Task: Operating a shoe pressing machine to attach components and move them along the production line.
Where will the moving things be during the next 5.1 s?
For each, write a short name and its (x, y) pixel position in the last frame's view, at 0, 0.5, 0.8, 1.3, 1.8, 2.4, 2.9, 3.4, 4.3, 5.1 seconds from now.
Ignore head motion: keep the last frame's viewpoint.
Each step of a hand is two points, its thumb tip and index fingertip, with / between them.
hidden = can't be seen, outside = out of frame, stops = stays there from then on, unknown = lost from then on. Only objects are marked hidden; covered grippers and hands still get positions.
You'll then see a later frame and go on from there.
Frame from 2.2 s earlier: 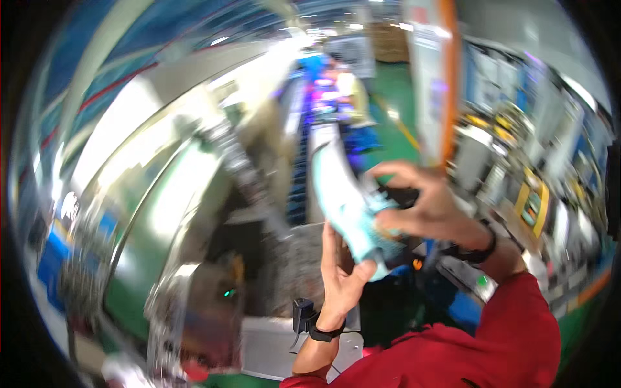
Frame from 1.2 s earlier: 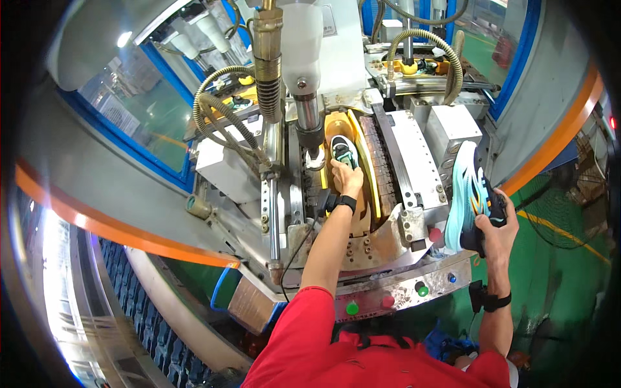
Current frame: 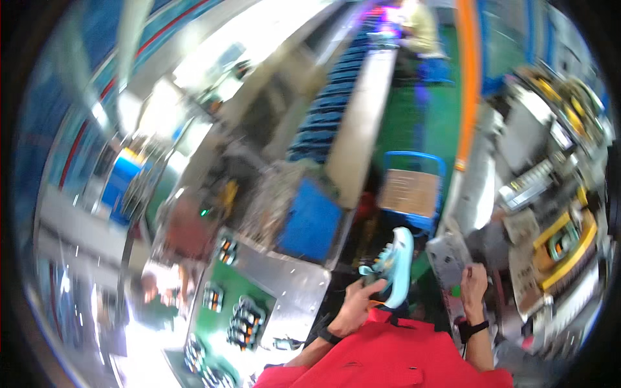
black and turquoise sneaker: (392, 269) (298, 304) (276, 298) (286, 291) (281, 288) (252, 285) (216, 278) hidden hidden hidden
black and turquoise sneaker: hidden (155, 164) (155, 164) (155, 164) (155, 164) (155, 164) (158, 194) (145, 176) (512, 270) (570, 327)
black and turquoise sneaker: hidden hidden hidden hidden hidden hidden hidden hidden (571, 297) (561, 249)
left hand: (383, 282)/(386, 276) (307, 310)/(309, 310) (275, 304)/(279, 305) (292, 300)/(279, 300) (295, 296)/(284, 300) (263, 285)/(265, 287) (230, 277)/(228, 282) (265, 274)/(270, 274) (501, 292)/(511, 268) (557, 249)/(555, 249)
right hand: (468, 269)/(469, 268) (451, 237)/(452, 234) (440, 233)/(444, 233) (478, 273)/(480, 278) (469, 240)/(473, 240) (159, 163)/(152, 146) (162, 179)/(157, 169) (119, 187)/(113, 167) (507, 306)/(530, 298) unknown

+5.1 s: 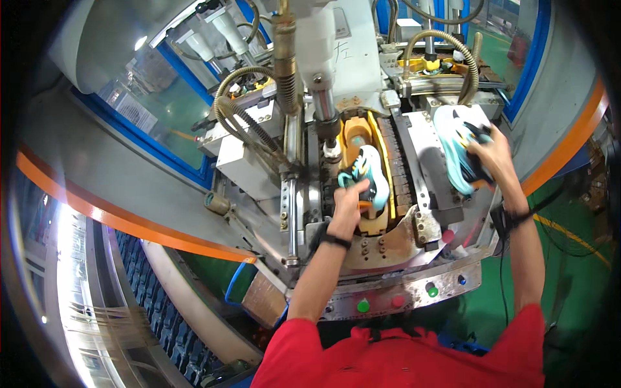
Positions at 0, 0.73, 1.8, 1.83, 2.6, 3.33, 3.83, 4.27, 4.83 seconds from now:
black and turquoise sneaker: (463, 147) (364, 152) hidden hidden hidden hidden hidden hidden hidden
black and turquoise sneaker: (367, 180) (287, 371) outside outside outside hidden hidden hidden hidden
black and turquoise sneaker: hidden hidden hidden hidden hidden hidden (389, 294) (500, 225) (416, 143)
black and turquoise sneaker: hidden hidden hidden hidden hidden hidden (452, 195) (382, 160) (363, 222)
left hand: (367, 181)/(367, 181) (305, 383)/(298, 377) outside outside outside outside (376, 318)/(349, 291) (392, 168)/(366, 166) (354, 234)/(356, 227)
right hand: (470, 145)/(481, 128) (344, 188)/(346, 176) outside outside unknown

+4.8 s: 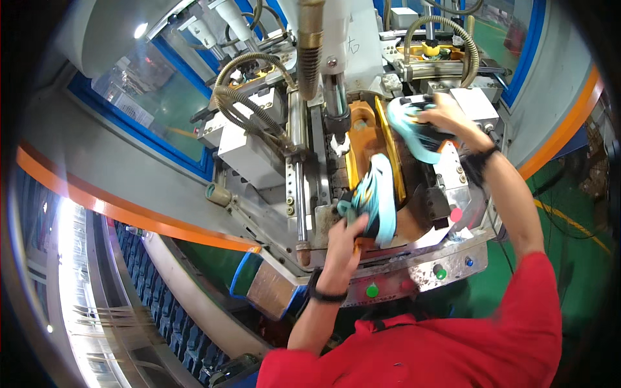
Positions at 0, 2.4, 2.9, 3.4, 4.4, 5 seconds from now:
black and turquoise sneaker: (419, 126) (361, 222) hidden hidden hidden hidden
black and turquoise sneaker: (373, 201) outside outside outside hidden hidden
left hand: (362, 217)/(363, 211) outside outside outside outside (330, 350)/(315, 327)

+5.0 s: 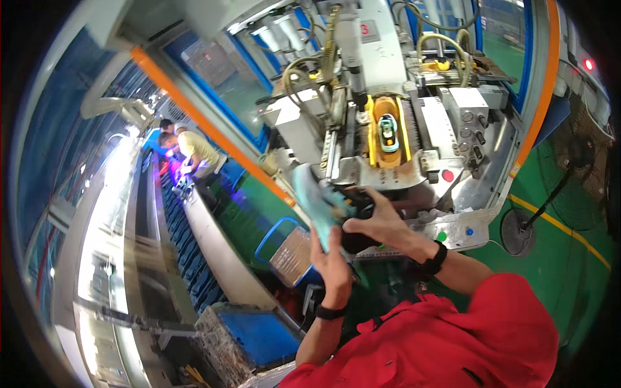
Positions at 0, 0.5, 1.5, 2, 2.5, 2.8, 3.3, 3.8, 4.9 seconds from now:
black and turquoise sneaker: (330, 207) (475, 138) (387, 129) stops
black and turquoise sneaker: (388, 133) (388, 125) (297, 225) (311, 252) (312, 259) (317, 272) (328, 355) outside hidden
left hand: (331, 230)/(325, 215) (390, 136)/(376, 139) (295, 259)/(294, 258) (303, 280)/(306, 281) (307, 279)/(312, 278) (312, 288)/(317, 286) (336, 360)/(332, 357) outside outside
right hand: (348, 226)/(349, 192) (482, 154)/(490, 141) (387, 131)/(394, 120) (367, 247)/(364, 241) (366, 44)/(373, 34) (347, 45)/(354, 47) (347, 46)/(350, 37) (202, 166)/(196, 155) (209, 309)/(220, 305)

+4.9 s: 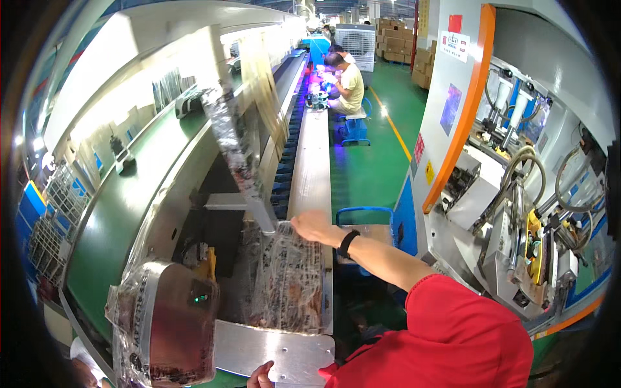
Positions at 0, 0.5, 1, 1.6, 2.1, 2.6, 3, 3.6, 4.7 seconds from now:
black and turquoise sneaker: (190, 101) (190, 101) (190, 101) (190, 101) (190, 101) (140, 156) (144, 181) (296, 272) (312, 258)
left hand: (261, 376)/(263, 367) (507, 338)/(516, 240) (531, 254)/(521, 208) (528, 299)/(512, 235) (157, 186)/(131, 178) (129, 191)/(111, 182) (122, 205)/(115, 216) (246, 281)/(232, 285) (290, 298)/(270, 276)
right hand: (294, 219)/(305, 226) (288, 229)/(293, 232) (281, 236)/(284, 234) (279, 227)/(285, 226) (289, 233)/(291, 228) (285, 240)/(290, 236) (285, 237)/(288, 233) (316, 290)/(296, 256) (320, 271)/(327, 234)

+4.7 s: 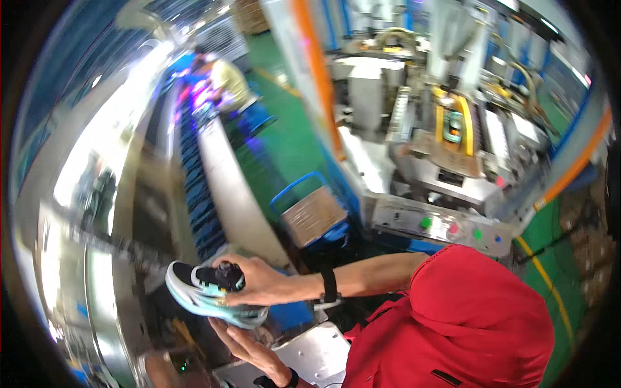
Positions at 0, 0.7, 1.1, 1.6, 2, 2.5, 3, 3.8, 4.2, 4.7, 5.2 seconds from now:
black and turquoise sneaker: (453, 127) (453, 127) (451, 122) (438, 138) (370, 211) (381, 274) (365, 318) outside outside outside hidden
black and turquoise sneaker: (213, 293) (518, 147) (532, 159) (453, 125) (451, 114) (459, 120) (459, 120) hidden hidden hidden hidden
black and turquoise sneaker: (89, 336) (89, 336) (89, 336) (89, 336) (89, 336) (89, 336) (89, 336) (89, 336) (107, 375) (98, 350) (181, 307)
left hand: (227, 329)/(212, 316) (454, 135)/(437, 134) (452, 135)/(441, 128) (423, 175)/(414, 166) (364, 246)/(349, 244) (383, 306)/(365, 304) (366, 333)/(360, 331) outside outside (281, 380)/(281, 377) (226, 356)/(192, 323)
right hand: (228, 299)/(218, 264) (520, 159)/(524, 148) (538, 166)/(544, 161) (454, 119)/(460, 118) (442, 127)/(447, 120) (403, 223)/(401, 219) (405, 213)/(404, 213) (97, 340)/(95, 363) (115, 380)/(111, 385) (101, 352)/(88, 350) (202, 336)/(162, 276)

